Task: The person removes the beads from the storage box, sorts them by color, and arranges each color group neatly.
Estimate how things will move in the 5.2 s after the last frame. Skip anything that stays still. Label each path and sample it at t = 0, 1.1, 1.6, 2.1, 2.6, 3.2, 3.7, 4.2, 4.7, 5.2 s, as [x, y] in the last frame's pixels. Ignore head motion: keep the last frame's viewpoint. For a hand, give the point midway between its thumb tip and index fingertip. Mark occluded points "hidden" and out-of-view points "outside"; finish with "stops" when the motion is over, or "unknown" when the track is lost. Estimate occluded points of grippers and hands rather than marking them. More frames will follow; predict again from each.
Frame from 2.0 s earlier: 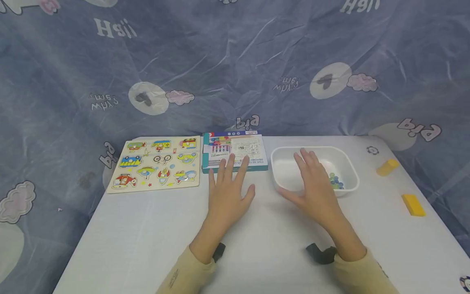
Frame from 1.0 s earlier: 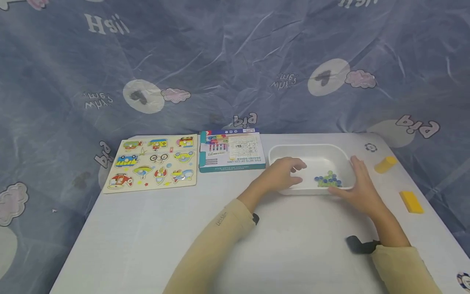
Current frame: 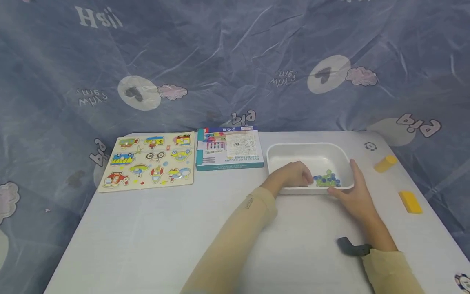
blue glass bead: hidden hidden hidden hidden hidden hidden [312, 158] [230, 161] [200, 178] [198, 183]
left hand: [315, 185] [325, 186] [324, 188] [325, 191] [327, 190] [332, 176] [318, 160] [236, 165] [205, 181] [202, 186]

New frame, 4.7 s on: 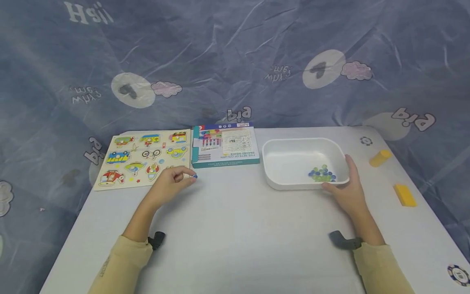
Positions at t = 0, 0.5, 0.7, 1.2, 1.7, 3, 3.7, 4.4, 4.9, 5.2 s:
blue glass bead: [195, 176] [194, 181] [194, 183] stops
left hand: [200, 179] [198, 183] [199, 185] [199, 187] [200, 186] [295, 175] [324, 171] [320, 172] [319, 176] [318, 177]

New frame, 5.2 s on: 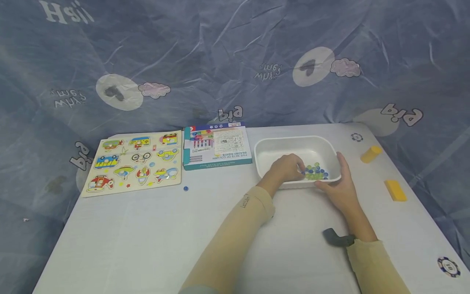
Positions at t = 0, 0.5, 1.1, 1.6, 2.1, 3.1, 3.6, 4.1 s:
blue glass bead: [303, 171] [305, 164] [308, 152] [281, 154] [214, 166] [193, 183] stops
left hand: [310, 175] [310, 173] [316, 154] [287, 157] [221, 167] [200, 186] [198, 188] [197, 179]

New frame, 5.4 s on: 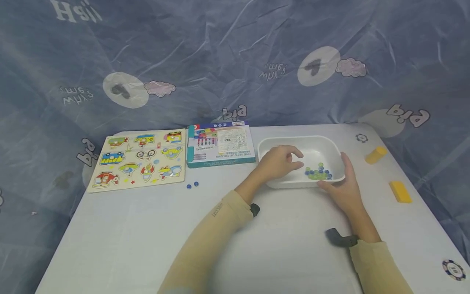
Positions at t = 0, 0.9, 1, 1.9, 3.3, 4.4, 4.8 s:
blue glass bead: hidden hidden hidden hidden [203, 171] [204, 181] [204, 183]
left hand: [309, 162] [313, 171] [313, 172] [315, 174] [209, 174] [210, 184] [211, 181]

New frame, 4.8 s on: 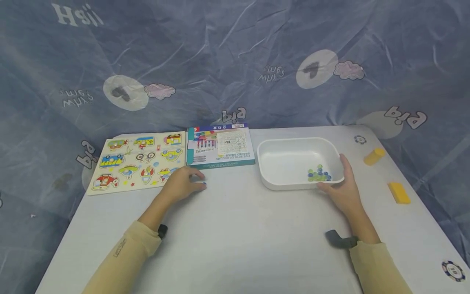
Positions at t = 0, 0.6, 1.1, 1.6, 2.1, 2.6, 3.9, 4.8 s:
left hand: [210, 183] [264, 173] [313, 169] [325, 175] [322, 179] [320, 182] [321, 184] [315, 153]

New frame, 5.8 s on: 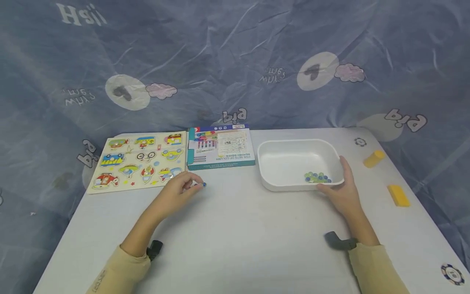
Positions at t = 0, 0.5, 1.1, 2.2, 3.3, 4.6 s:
left hand: [207, 186] [194, 204] [191, 212] [191, 214] [270, 189] [311, 175]

